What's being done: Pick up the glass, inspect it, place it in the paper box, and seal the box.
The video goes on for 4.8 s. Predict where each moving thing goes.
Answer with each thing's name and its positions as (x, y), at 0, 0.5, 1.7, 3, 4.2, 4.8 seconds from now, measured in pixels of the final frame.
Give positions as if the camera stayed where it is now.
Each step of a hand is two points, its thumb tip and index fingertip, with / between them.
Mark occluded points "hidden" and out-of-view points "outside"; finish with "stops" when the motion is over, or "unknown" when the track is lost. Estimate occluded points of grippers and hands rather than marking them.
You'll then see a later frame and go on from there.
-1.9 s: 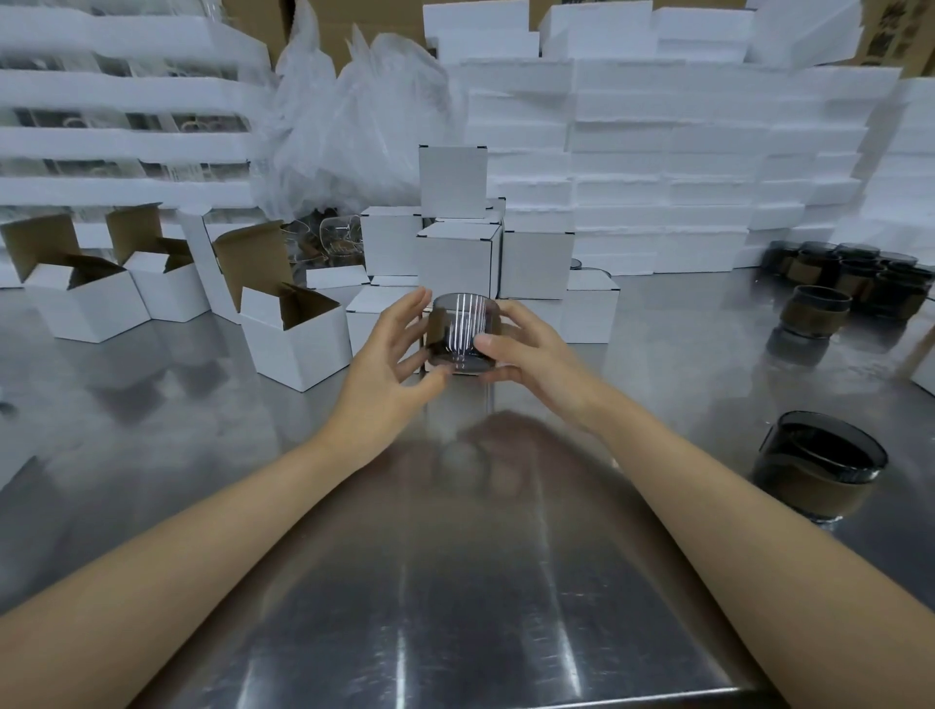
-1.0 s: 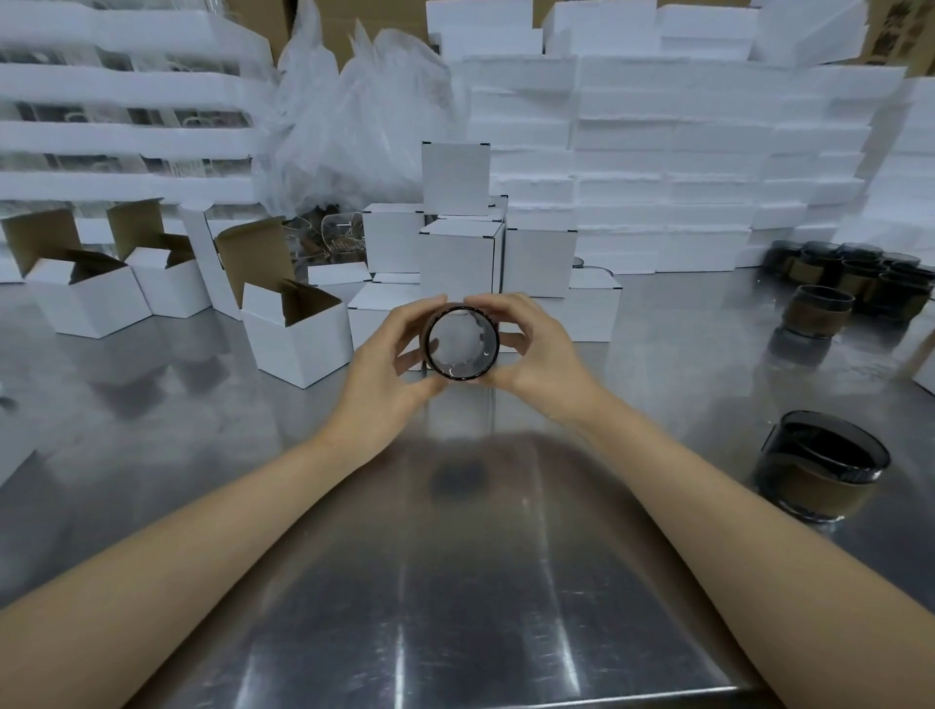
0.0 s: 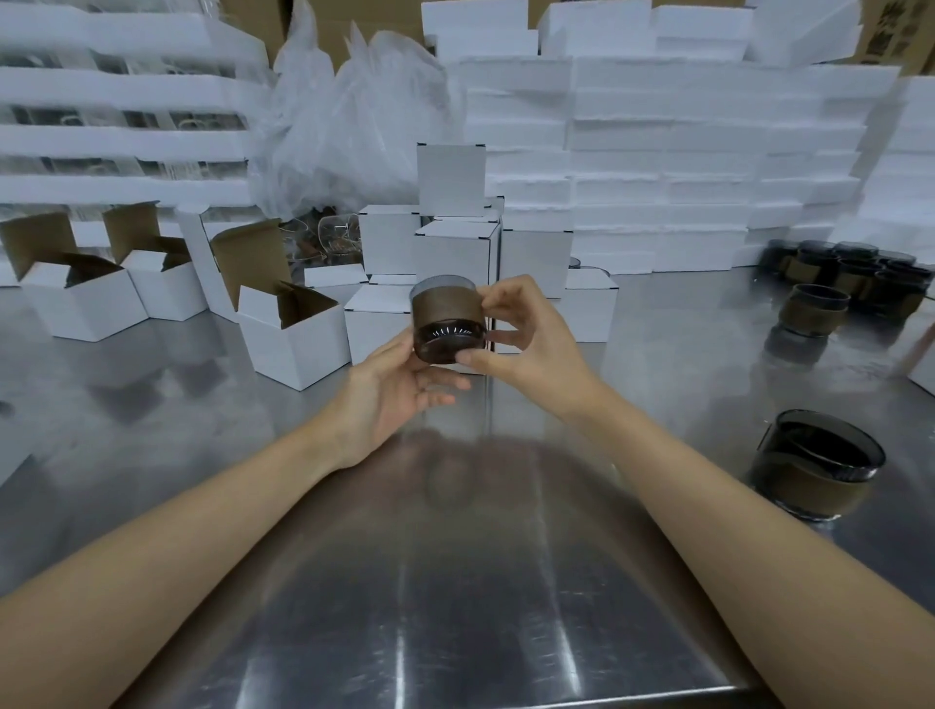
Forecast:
smoky glass cup with brown sleeve: (447, 319) (437, 323) (490, 273) (431, 343) hidden hidden
small white paper box: (294, 336) (294, 336) (418, 384) (434, 390) (437, 388) (441, 387)
left hand: (421, 335)/(458, 330) (422, 333)/(449, 324) (455, 365)/(425, 368) (383, 334)/(367, 332) (416, 331)/(438, 329) (426, 353)/(450, 341)
right hand: (458, 357)/(486, 307) (442, 350)/(453, 277) (529, 258)/(521, 255) (444, 338)/(438, 331) (451, 338)/(441, 322) (434, 385)/(448, 361)

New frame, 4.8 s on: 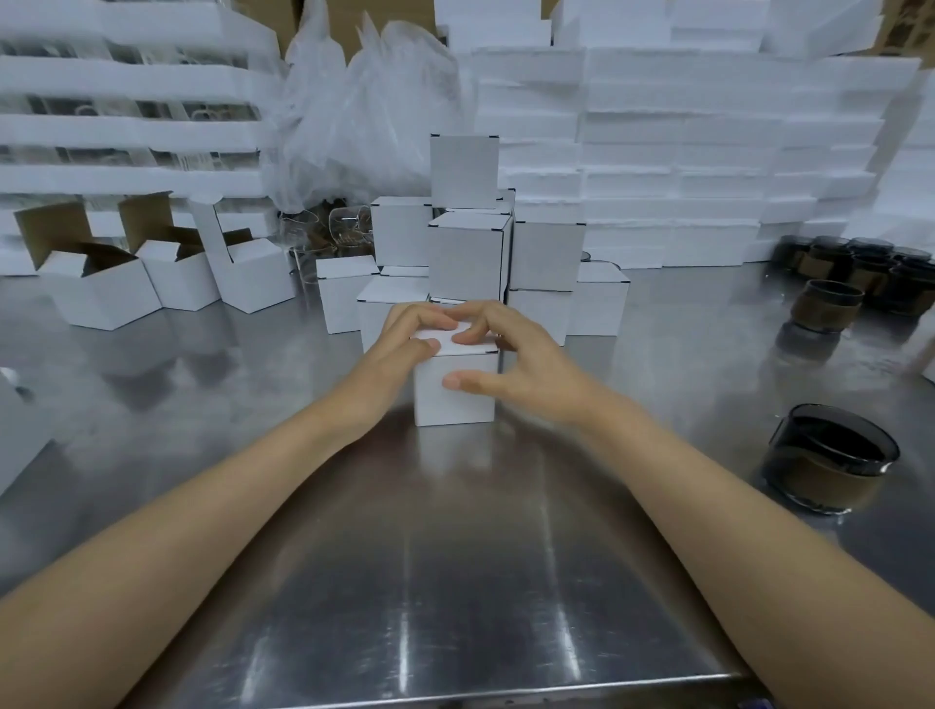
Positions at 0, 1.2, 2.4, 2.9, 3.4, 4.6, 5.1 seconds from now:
small white paper box: (454, 377) (597, 316) (613, 303) stops
small white paper box: (19, 434) (19, 434) (19, 434) (85, 399) (130, 375) (505, 360) (507, 364)
left hand: (439, 344)/(462, 332) (432, 319)/(466, 339) (331, 307)/(326, 317) unknown
right hand: (447, 375)/(460, 352) (624, 323)/(612, 285) (507, 384)/(498, 401) (507, 385)/(499, 399) (507, 384)/(495, 401) (545, 312)/(544, 295) (540, 323)/(560, 351)

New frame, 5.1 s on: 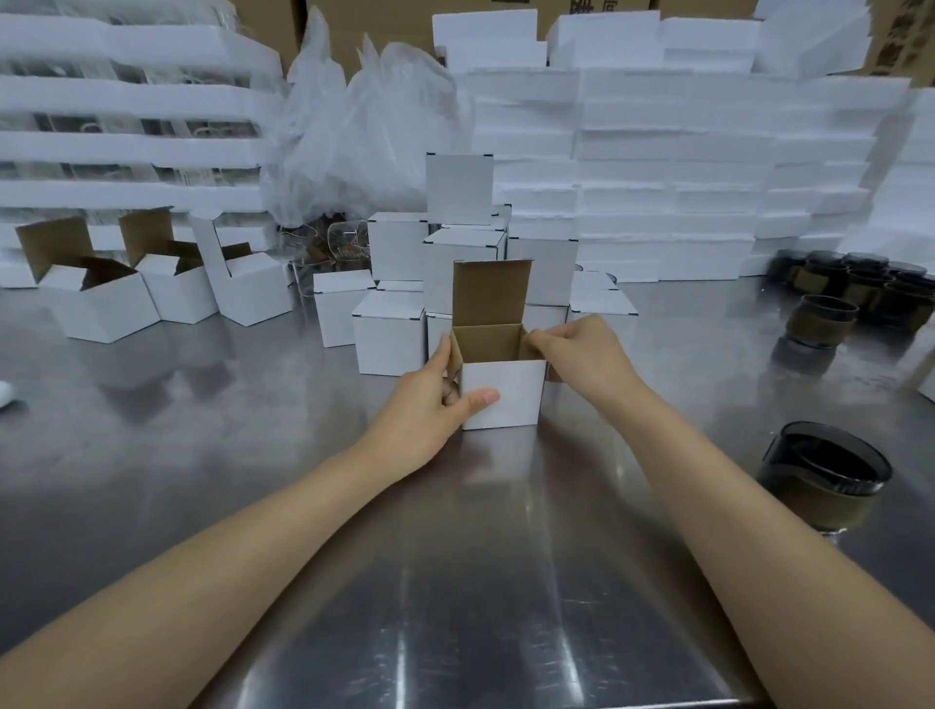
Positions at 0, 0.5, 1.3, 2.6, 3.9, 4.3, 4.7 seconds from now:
smoky glass cup with brown sleeve: (823, 475) (823, 475) (584, 378) (509, 332) (490, 315) (479, 315) (480, 327)
small white paper box: (498, 380) (501, 381) (504, 378) (478, 390) stops
left hand: (493, 386)/(449, 322) (496, 381)/(449, 321) (497, 382)/(448, 317) (515, 372)/(469, 288) (489, 355)/(458, 283) (485, 359)/(446, 272) (500, 369)/(447, 268)
right hand: (533, 339)/(553, 366) (627, 348)/(625, 356) (602, 415)/(567, 358) (527, 345)/(515, 302) (503, 364)/(500, 292) (514, 352)/(518, 279) (500, 366)/(497, 295)

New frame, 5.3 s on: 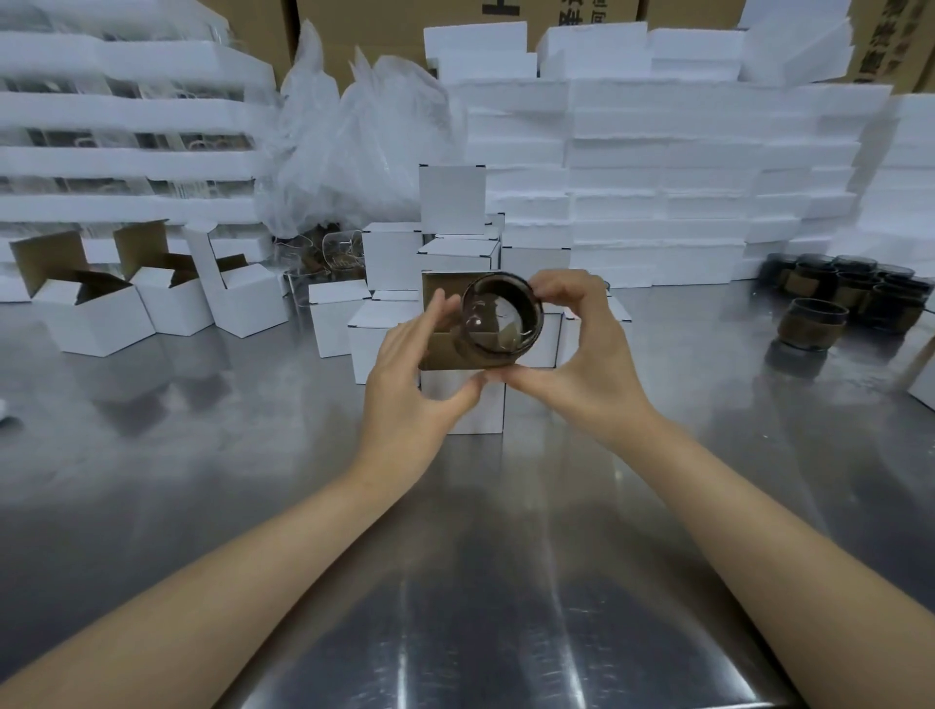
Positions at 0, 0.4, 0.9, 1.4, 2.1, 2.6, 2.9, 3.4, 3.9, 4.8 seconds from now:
smoky glass cup with brown sleeve: (497, 319) (493, 336) (482, 313) (477, 326) (467, 326) (475, 327) (477, 335) (472, 360) hidden hidden
left hand: (484, 374)/(449, 288) (475, 376)/(460, 298) (464, 342)/(418, 277) (457, 345)/(449, 342) (458, 338)/(429, 283) (460, 342)/(438, 284) (463, 351)/(447, 307) (402, 333)/(412, 315) (449, 356)/(475, 360) (459, 354)/(470, 337)
right hand: (486, 369)/(534, 290) (484, 366)/(507, 289) (509, 353)/(512, 263) (508, 324)/(493, 312) (495, 362)/(493, 292) (510, 355)/(493, 305) (511, 356)/(494, 304) (566, 320)/(533, 297) (514, 353)/(526, 298) (503, 358)/(492, 337)

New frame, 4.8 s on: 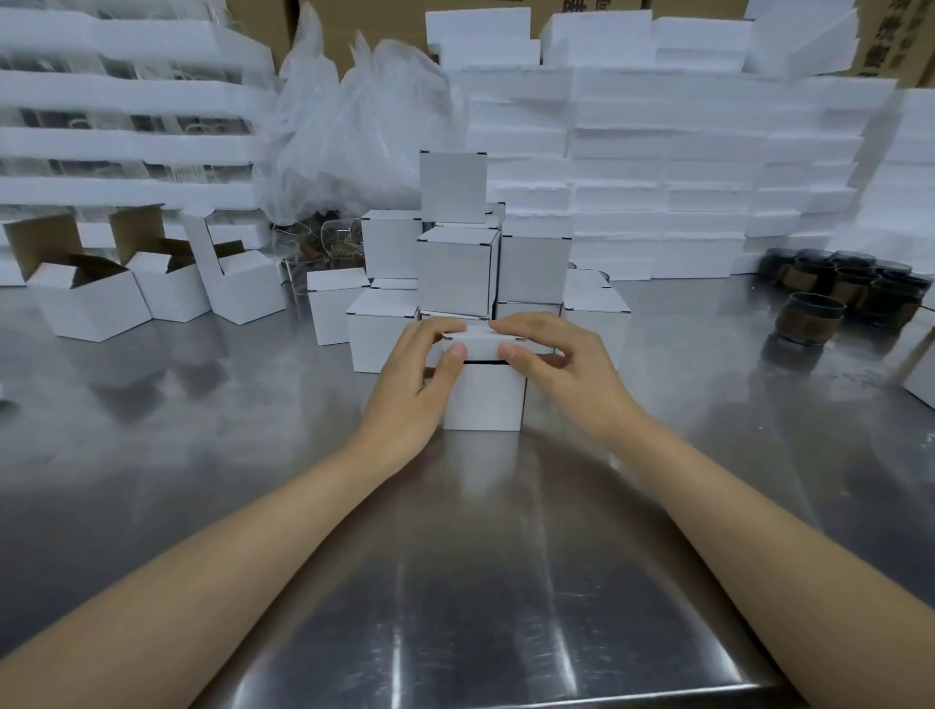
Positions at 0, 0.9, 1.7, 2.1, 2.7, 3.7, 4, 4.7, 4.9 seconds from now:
small white paper box: (484, 383) (535, 368) (520, 337) (526, 304) stops
small white paper box: (244, 287) (244, 287) (244, 287) (244, 287) (247, 272) (511, 371) (500, 390) (493, 375) (489, 375)
left hand: (458, 342)/(469, 325) (452, 349)/(466, 337) (431, 362)/(456, 355) (294, 315)/(306, 311) (272, 300)/(242, 256) (478, 397)/(488, 349) (485, 390)/(473, 348) (480, 372)/(451, 338) (479, 374)/(450, 310)
right hand: (502, 346)/(491, 325) (536, 368)/(546, 337) (555, 349)/(548, 322) (547, 352)/(524, 311) (537, 364)/(512, 347) (567, 294)/(535, 310) (511, 327)/(508, 314) (542, 334)/(532, 309) (522, 329)/(510, 335)

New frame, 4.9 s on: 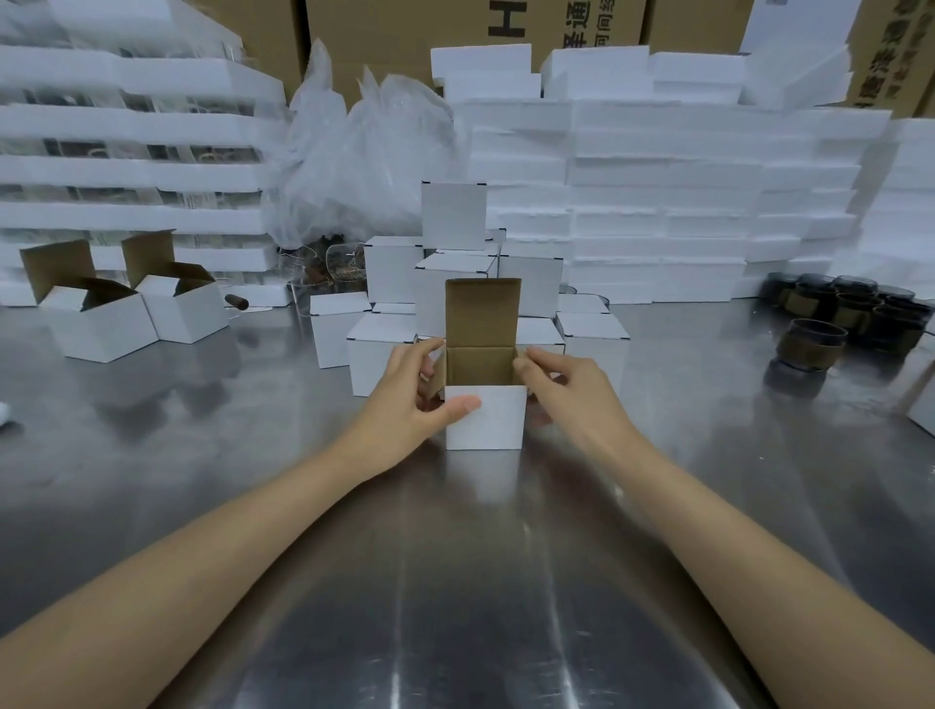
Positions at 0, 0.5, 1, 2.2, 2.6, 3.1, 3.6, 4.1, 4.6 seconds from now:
smoky glass cup with brown sleeve: hidden hidden hidden (670, 320) (563, 286) (488, 353) (483, 352) (469, 348) (473, 353)
left hand: (476, 402)/(448, 336) (493, 425)/(467, 344) (493, 421)/(461, 351) (494, 425)/(449, 331) (466, 378)/(456, 343) (482, 386)/(445, 311) (472, 387)/(437, 293) (465, 391)/(435, 300) (470, 386)/(438, 302)
right hand: (519, 356)/(507, 362) (522, 354)/(510, 383) (693, 339)/(657, 360) (662, 325)/(685, 325) (590, 287)/(593, 258) (522, 333)/(509, 285) (485, 392)/(507, 311) (468, 383)/(494, 275) (481, 390)/(492, 308)

